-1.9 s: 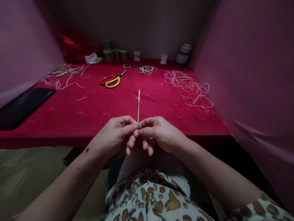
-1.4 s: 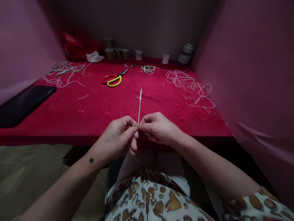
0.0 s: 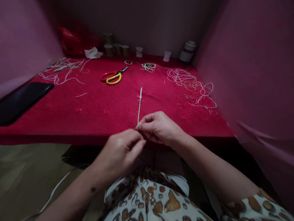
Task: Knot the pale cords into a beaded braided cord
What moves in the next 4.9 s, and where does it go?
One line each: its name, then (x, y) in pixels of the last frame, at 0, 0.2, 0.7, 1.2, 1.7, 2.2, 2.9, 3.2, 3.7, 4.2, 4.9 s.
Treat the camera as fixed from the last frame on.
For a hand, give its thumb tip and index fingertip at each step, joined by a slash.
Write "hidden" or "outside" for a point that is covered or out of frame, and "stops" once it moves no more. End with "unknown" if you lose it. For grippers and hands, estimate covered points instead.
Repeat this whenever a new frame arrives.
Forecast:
left hand: (143, 140)/(142, 145) (138, 126)/(137, 126) (141, 128)/(138, 131) (146, 125)/(142, 134) (146, 124)/(141, 132) (143, 126)/(138, 132) (139, 127)/(136, 130) (135, 127)/(133, 131) (140, 138)/(141, 133) (134, 128)/(133, 124) (142, 127)/(139, 134)
right hand: (138, 129)/(142, 130) (137, 128)/(141, 131) (142, 130)/(144, 131) (145, 145)/(143, 152) (148, 131)/(141, 127) (141, 129)/(146, 131) (140, 128)/(143, 129) (139, 128)/(142, 129) (140, 129)/(142, 131) (139, 128)/(142, 131) (145, 128)/(145, 133)

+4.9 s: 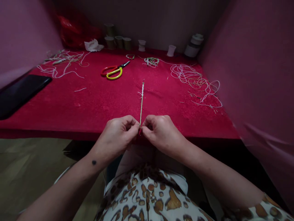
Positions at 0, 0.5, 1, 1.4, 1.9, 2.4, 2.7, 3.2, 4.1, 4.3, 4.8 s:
left hand: (142, 125)/(139, 132) (145, 124)/(141, 131) (144, 123)/(140, 130) (140, 126)/(139, 129) (140, 124)/(137, 123) (137, 126)/(136, 133) (137, 126)/(135, 130) (139, 137)/(140, 138) (142, 126)/(140, 130) (141, 128)/(138, 133) (145, 127)/(141, 133)
right hand: (145, 127)/(145, 132) (143, 162)/(143, 168) (139, 129)/(140, 133) (138, 128)/(142, 130) (137, 126)/(141, 128) (137, 126)/(141, 129) (139, 128)/(140, 130) (138, 127)/(140, 130) (138, 127)/(140, 130) (140, 128)/(141, 132) (145, 137)/(144, 142)

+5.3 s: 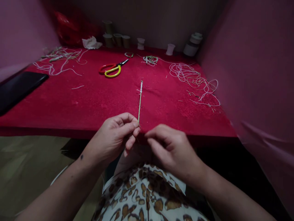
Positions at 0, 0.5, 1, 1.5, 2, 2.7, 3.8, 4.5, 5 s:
left hand: (142, 123)/(138, 127) (141, 125)/(137, 130) (138, 125)/(135, 129) (138, 125)/(134, 129) (134, 125)/(132, 130) (136, 136)/(137, 136) unknown
right hand: (149, 141)/(143, 142) (137, 128)/(139, 130) (135, 125)/(140, 129) (134, 126)/(141, 129) (134, 126)/(140, 127) (134, 126)/(137, 128) (141, 127)/(140, 131) (147, 161)/(146, 168) (140, 129)/(141, 132)

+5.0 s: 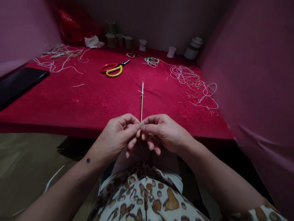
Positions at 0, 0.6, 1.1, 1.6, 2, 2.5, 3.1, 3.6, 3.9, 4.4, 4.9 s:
left hand: (145, 124)/(140, 130) (142, 124)/(139, 128) (139, 124)/(137, 129) (137, 125)/(135, 128) (137, 127)/(134, 133) (133, 126)/(134, 129) (137, 136)/(140, 136) (140, 142)/(144, 143) (138, 126)/(138, 124) unknown

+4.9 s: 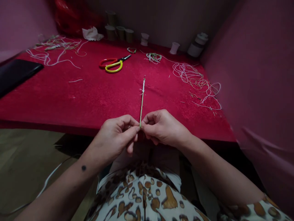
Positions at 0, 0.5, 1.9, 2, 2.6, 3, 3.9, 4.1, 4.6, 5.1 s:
left hand: (143, 127)/(140, 132) (142, 128)/(140, 134) (149, 125)/(143, 133) (149, 124)/(144, 132) (145, 125)/(140, 133) (145, 125)/(142, 130) (142, 127)/(139, 129) stops
right hand: (143, 129)/(144, 133) (147, 130)/(146, 134) (163, 127)/(157, 124) (160, 126)/(153, 119) (143, 127)/(147, 132) (147, 126)/(142, 126) (142, 129)/(147, 133) (142, 130)/(146, 132) (140, 128)/(145, 132) (143, 128)/(144, 130)

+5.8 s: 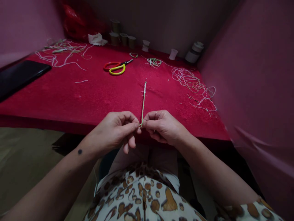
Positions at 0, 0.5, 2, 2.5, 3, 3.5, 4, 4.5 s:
left hand: (142, 125)/(140, 129) (139, 129)/(139, 133) (144, 126)/(141, 130) (147, 126)/(144, 132) (148, 125)/(146, 132) (148, 125)/(144, 131) (146, 125)/(143, 130) (146, 125)/(143, 130)
right hand: (143, 126)/(146, 128) (142, 127)/(146, 128) (147, 127)/(147, 131) (148, 139)/(145, 142) (146, 147)/(141, 150) (144, 128)/(144, 126) (146, 129)/(148, 129) (145, 126)/(147, 126)

